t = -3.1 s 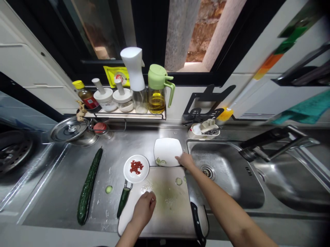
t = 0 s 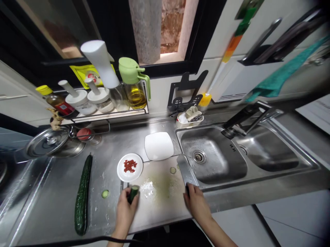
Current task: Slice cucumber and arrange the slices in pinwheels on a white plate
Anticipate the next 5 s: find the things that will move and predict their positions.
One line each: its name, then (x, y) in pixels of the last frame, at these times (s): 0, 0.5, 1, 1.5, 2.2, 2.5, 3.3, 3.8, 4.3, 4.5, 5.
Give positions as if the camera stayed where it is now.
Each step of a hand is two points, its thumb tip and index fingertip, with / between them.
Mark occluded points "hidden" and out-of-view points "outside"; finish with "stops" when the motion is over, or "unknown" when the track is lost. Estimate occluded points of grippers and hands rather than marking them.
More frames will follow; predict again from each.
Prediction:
short cucumber piece: (133, 194) (157, 188) (154, 188) (156, 189) (160, 185) (160, 185) (158, 189) hidden hidden hidden hidden
black-handled kitchen knife: (188, 180) (191, 180) (165, 188) (164, 185) (170, 179) (169, 179) (169, 185) (171, 186) (171, 184) stops
left hand: (136, 193)/(132, 190) (160, 188)/(159, 181) (156, 190)/(155, 182) (157, 193)/(156, 185) (159, 191)/(162, 185) stops
right hand: (187, 193)/(186, 185) (195, 194)/(193, 184) (172, 199)/(169, 191) (176, 200)/(170, 192) (182, 198)/(172, 189) (181, 195)/(171, 186) (189, 207)/(176, 200) (194, 210)/(179, 205) (193, 207)/(181, 205) (192, 206)/(181, 205) (189, 203)/(179, 202)

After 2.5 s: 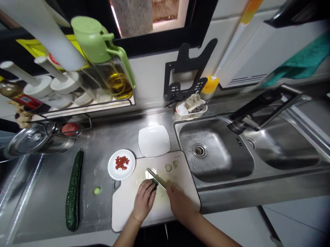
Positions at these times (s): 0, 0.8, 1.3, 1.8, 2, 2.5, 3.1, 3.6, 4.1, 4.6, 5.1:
black-handled kitchen knife: (161, 181) (161, 191) (163, 193) (163, 192) (163, 192) (162, 190) (160, 188) (159, 186) (158, 184) (165, 195) (166, 194)
right hand: (176, 196)/(166, 185) (183, 210)/(170, 201) (188, 215)/(173, 206) (187, 211)/(174, 207) (186, 210)/(175, 208) (183, 207)/(172, 204) (180, 204)/(170, 202) (176, 200)/(168, 199) (177, 200)/(167, 197) (189, 214)/(175, 209) (190, 212)/(176, 209)

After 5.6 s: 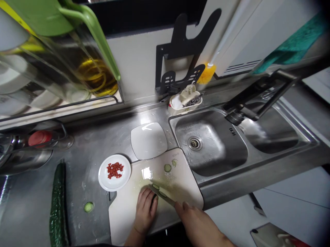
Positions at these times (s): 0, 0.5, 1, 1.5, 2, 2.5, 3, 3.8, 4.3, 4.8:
black-handled kitchen knife: (166, 198) (163, 195) (161, 192) (158, 190) (167, 199) (169, 201) (168, 200) (164, 196) (162, 192) (164, 195)
right hand: (191, 212)/(179, 211) (187, 209)/(175, 207) (183, 205)/(172, 204) (178, 201)/(168, 200) (195, 216)/(179, 212) (196, 218)/(180, 213) (194, 216)/(179, 212) (190, 211)/(175, 208) (183, 207)/(172, 205) unknown

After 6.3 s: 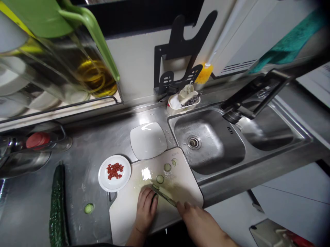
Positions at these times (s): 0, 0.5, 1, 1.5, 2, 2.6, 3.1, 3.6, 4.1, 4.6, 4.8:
black-handled kitchen knife: (168, 198) (165, 196) (162, 192) (160, 189) (163, 189) (171, 201) (169, 200) (165, 196) (162, 192) (160, 190) (160, 188)
right hand: (193, 212)/(179, 209) (189, 209)/(176, 208) (184, 205)/(173, 205) (180, 202)/(170, 202) (185, 204)/(174, 202) (197, 215)/(182, 212) (195, 213)/(181, 211) (190, 210)/(177, 209) (184, 205)/(173, 205) (180, 202)/(170, 202) (181, 202)/(171, 200)

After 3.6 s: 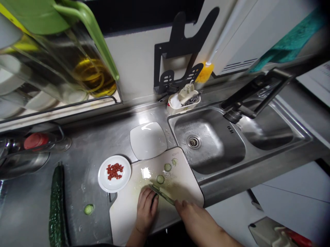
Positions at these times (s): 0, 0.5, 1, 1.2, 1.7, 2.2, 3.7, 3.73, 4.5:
black-handled kitchen knife: (166, 196) (163, 193) (160, 190) (160, 188) (168, 199) (171, 202) (164, 195) (164, 195) (160, 197)
round cucumber slice: hidden hidden (158, 184) (159, 184) (164, 193) (169, 194) (165, 183) stops
right hand: (190, 210)/(178, 210) (184, 205)/(174, 206) (181, 202)/(171, 202) (181, 202)/(171, 201) (194, 214)/(179, 211) (196, 216)/(182, 213) (188, 209)/(176, 208) (188, 209)/(175, 207) (183, 212)/(173, 211)

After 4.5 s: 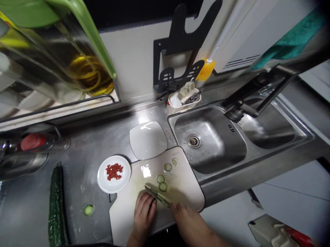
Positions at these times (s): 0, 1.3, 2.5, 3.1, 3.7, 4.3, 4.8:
black-handled kitchen knife: (160, 198) (168, 188) (169, 203) (167, 200) (164, 196) (161, 193) (159, 192)
left hand: (153, 203)/(156, 198) (154, 199)/(156, 191) stops
right hand: (184, 213)/(173, 212) (192, 208)/(180, 202) (194, 219)/(180, 214) (191, 215)/(178, 212) (188, 215)/(175, 212) (183, 209)/(172, 208) (180, 205)/(171, 203)

